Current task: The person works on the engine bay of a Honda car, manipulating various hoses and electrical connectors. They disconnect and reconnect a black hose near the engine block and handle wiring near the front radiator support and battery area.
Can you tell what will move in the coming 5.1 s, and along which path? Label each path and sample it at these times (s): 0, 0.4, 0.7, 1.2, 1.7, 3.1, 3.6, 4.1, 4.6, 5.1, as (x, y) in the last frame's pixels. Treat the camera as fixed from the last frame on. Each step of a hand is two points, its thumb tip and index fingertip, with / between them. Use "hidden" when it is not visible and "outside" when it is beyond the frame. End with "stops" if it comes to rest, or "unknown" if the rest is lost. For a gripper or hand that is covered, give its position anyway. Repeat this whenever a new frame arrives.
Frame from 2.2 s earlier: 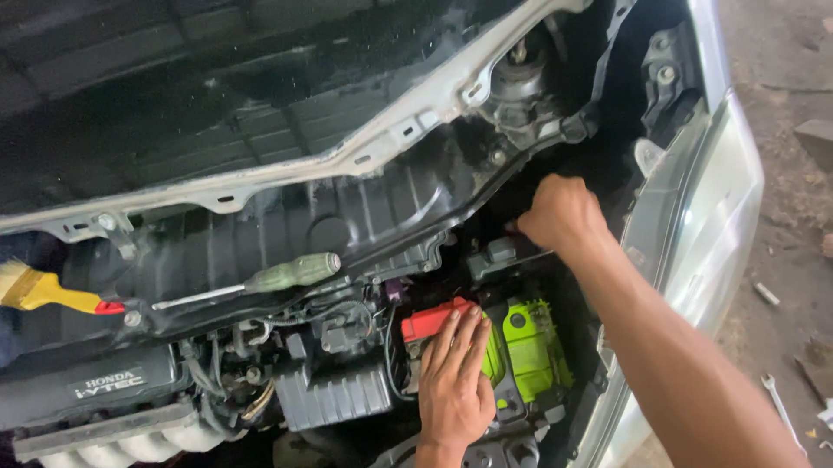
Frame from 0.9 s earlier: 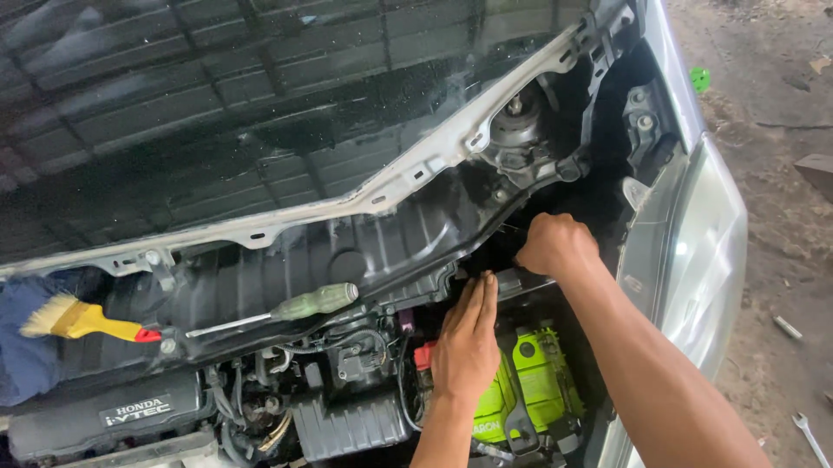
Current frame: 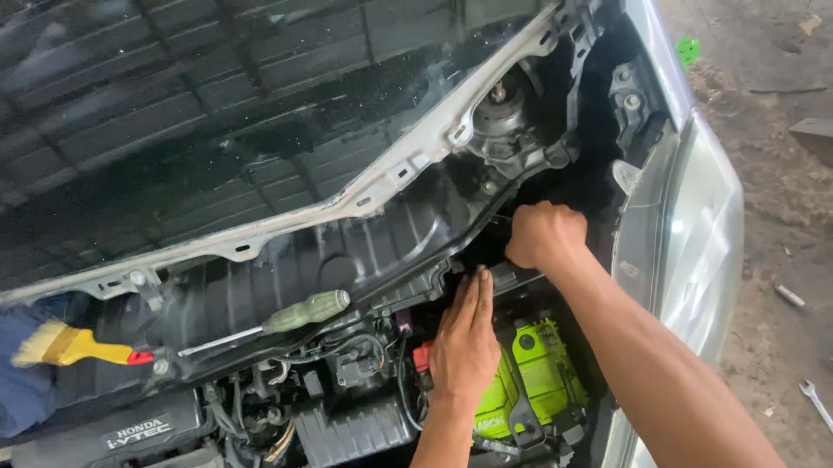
left hand: (478, 316)/(486, 273) (481, 312)/(484, 273) (472, 327)/(478, 285) outside/(460, 437) outside outside outside outside outside outside
right hand: (517, 244)/(526, 228) (518, 277)/(521, 250) (506, 411)/(508, 364) (500, 445)/(508, 392) outside outside outside outside outside outside

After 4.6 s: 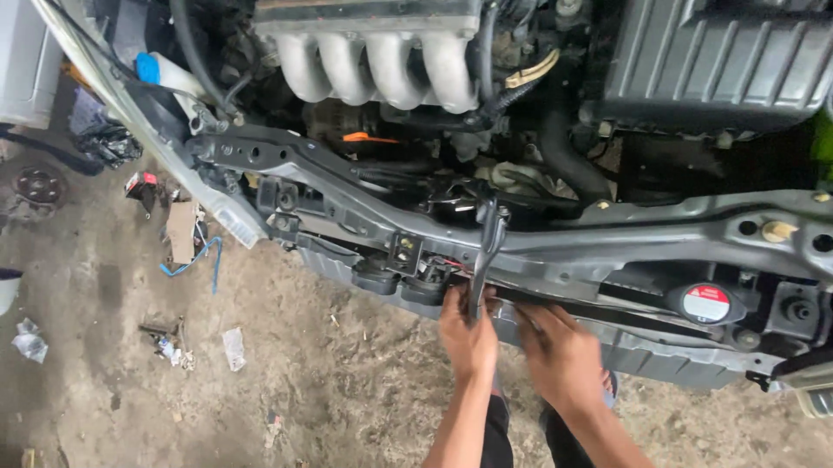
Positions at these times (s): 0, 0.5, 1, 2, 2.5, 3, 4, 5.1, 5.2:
left hand: (482, 289)/(480, 288) (382, 247)/(386, 256) (392, 248)/(392, 258) (389, 246)/(395, 258) (387, 247)/(393, 261) (388, 249)/(391, 263) (388, 248)/(388, 266) (370, 265)/(374, 259) (370, 266)/(376, 257)
right hand: (523, 322)/(517, 306) (449, 262)/(438, 275) (445, 256)/(453, 254) (448, 257)/(461, 254) (447, 264)/(456, 258) (437, 263)/(444, 257) (458, 265)/(462, 269) (437, 285)/(450, 280) (427, 273)/(436, 274)

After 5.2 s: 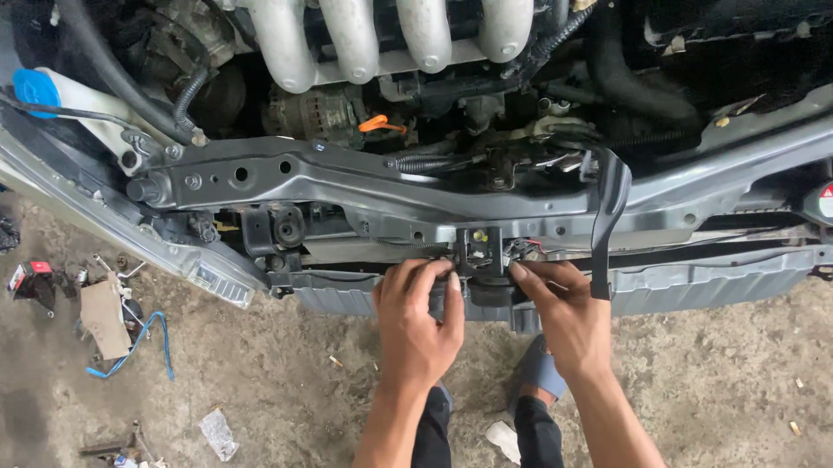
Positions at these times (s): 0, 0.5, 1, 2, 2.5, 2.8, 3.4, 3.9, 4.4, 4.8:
left hand: (454, 282)/(454, 269) (504, 307)/(458, 261) (507, 320)/(457, 260) (467, 317)/(446, 259) (423, 265)/(420, 252) (440, 244)/(446, 246) (451, 242)/(454, 246) (455, 246)/(455, 243) (461, 248)/(459, 244) (443, 239)/(440, 239)
right hand: (514, 268)/(515, 268) (507, 259)/(508, 259) (525, 258)/(527, 260) (525, 256)/(529, 258) (536, 260)/(546, 253) (513, 264)/(512, 259) (514, 257)/(518, 259) (509, 253)/(509, 257) (501, 254)/(504, 253) (516, 246)/(517, 255)

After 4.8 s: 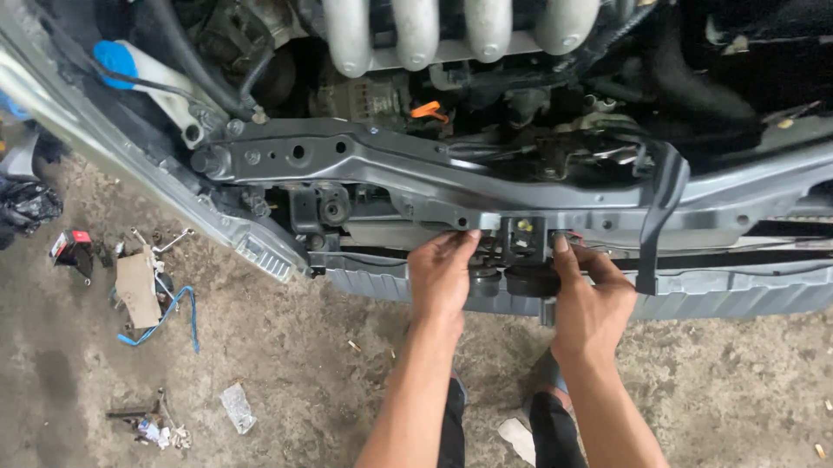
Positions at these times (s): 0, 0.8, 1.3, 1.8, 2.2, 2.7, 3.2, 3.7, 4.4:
left hand: (483, 230)/(479, 230) (425, 226)/(419, 214) (422, 220)/(423, 214) (447, 111)/(435, 119) (436, 108)/(425, 122) (429, 128)/(426, 127) (426, 124)/(425, 116) (427, 125)/(423, 123) (424, 125)/(423, 126)
right hand: (555, 242)/(555, 251) (554, 268)/(551, 266) (532, 212)/(534, 196) (594, 180)/(597, 173) (491, 130)/(488, 123) (460, 139)/(451, 145) (459, 156)/(450, 156) (474, 148)/(464, 150) (507, 147)/(506, 156)

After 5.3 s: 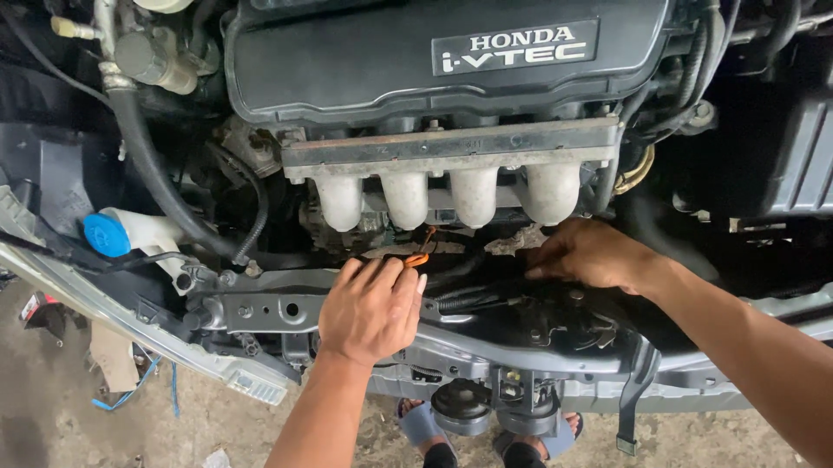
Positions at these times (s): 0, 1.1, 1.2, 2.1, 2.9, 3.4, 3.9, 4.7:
left hand: (411, 289)/(415, 275) (418, 281)/(410, 279) (420, 280)/(410, 278) (422, 280)/(410, 281) (536, 325)/(543, 339) (654, 295)/(633, 297) (735, 315)/(696, 320) (727, 310)/(688, 324)
right hand: (530, 270)/(527, 270) (603, 278)/(586, 289) (601, 278)/(585, 286) (688, 313)/(682, 304) (722, 298)/(734, 301) (721, 300)/(730, 305) (723, 304)/(731, 305) (817, 282)/(793, 286)

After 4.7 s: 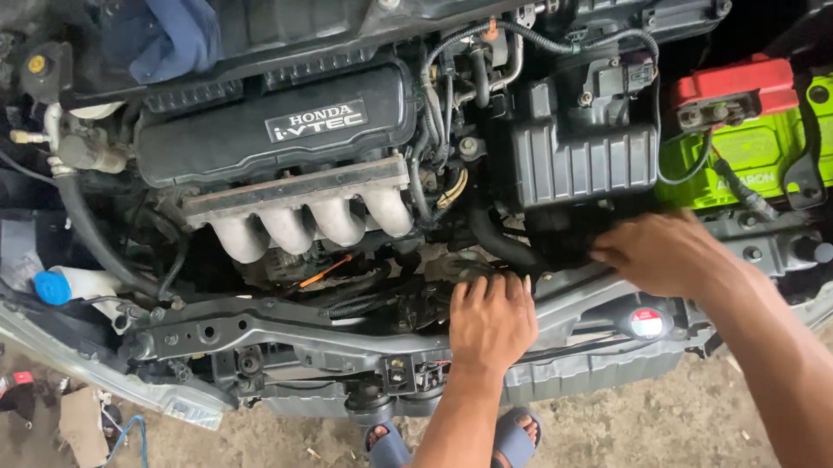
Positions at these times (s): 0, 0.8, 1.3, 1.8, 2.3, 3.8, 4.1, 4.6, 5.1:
left hand: (527, 279)/(512, 296) (527, 279)/(515, 294) (529, 275)/(517, 281) (521, 270)/(512, 293) (497, 309)/(510, 290) (392, 301)/(389, 285) (390, 302)/(387, 285) (384, 307)/(383, 298) (384, 320)/(380, 320)
right hand: (593, 250)/(591, 258) (631, 277)/(595, 254) (566, 276)/(552, 270) (547, 285)/(524, 284) (524, 288)/(527, 282) (473, 282)/(475, 274) (497, 289)/(495, 289) (497, 291)/(496, 290) (491, 278)/(488, 269)

